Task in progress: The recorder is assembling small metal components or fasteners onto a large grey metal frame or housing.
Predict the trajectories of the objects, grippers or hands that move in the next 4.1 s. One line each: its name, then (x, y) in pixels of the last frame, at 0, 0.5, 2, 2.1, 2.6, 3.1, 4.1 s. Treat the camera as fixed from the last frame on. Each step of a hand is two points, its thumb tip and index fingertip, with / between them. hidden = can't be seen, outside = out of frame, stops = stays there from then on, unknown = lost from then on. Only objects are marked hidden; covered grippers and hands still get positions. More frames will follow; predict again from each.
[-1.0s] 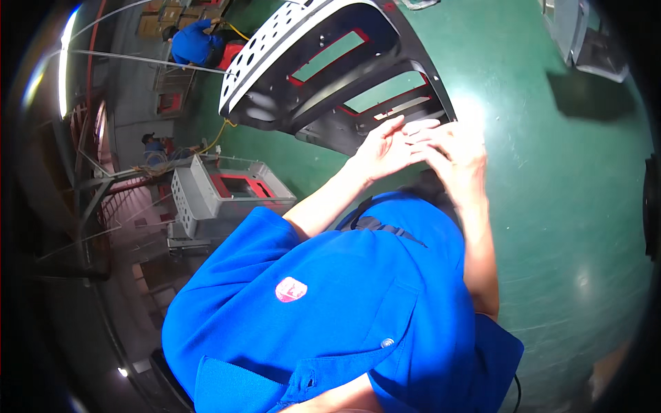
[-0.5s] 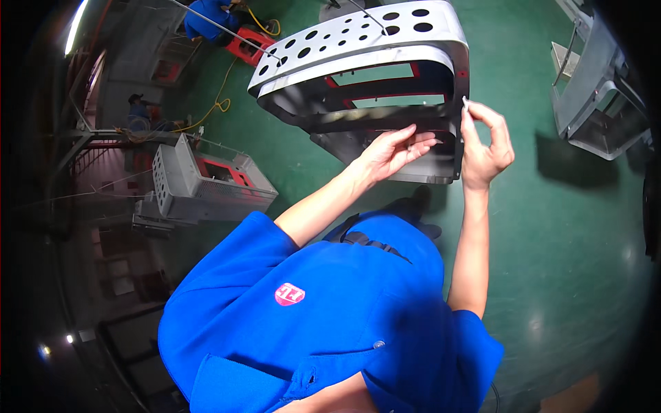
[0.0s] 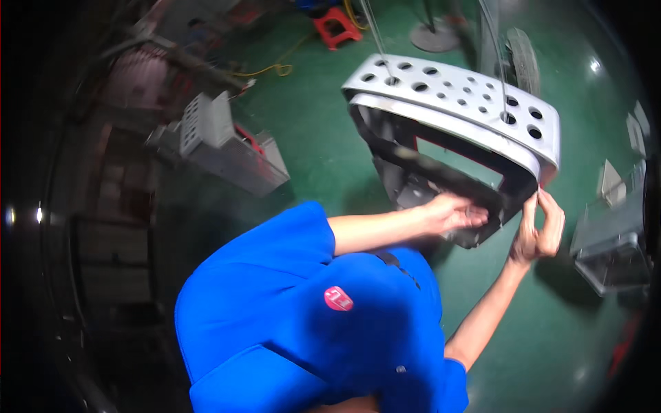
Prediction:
left hand: (466, 196)/(477, 198) (478, 194)/(487, 198) (473, 288)/(471, 291) (493, 281)/(490, 283) (588, 227)/(589, 223) (550, 260)/(548, 262) (599, 305)/(596, 304)
right hand: (533, 189)/(539, 187) (533, 172)/(538, 166) (508, 375)/(507, 374) (514, 372)/(513, 371) (524, 376)/(524, 375) unknown

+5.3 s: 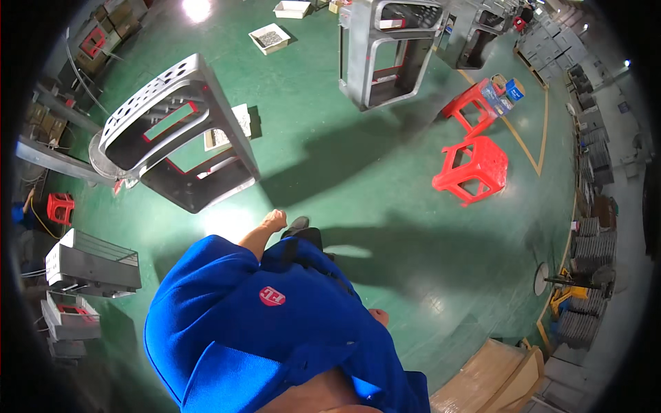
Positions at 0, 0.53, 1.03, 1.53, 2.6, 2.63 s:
left hand: (281, 222)/(278, 218) (332, 179)/(331, 180) (401, 124)/(400, 126) (494, 99)/(491, 100) (499, 85)/(496, 81) (499, 85)/(496, 81)
right hand: (371, 307)/(369, 308) (422, 220)/(420, 220) (446, 210)/(445, 214) (507, 139)/(502, 141) (514, 87)/(511, 86) (513, 87)/(511, 86)

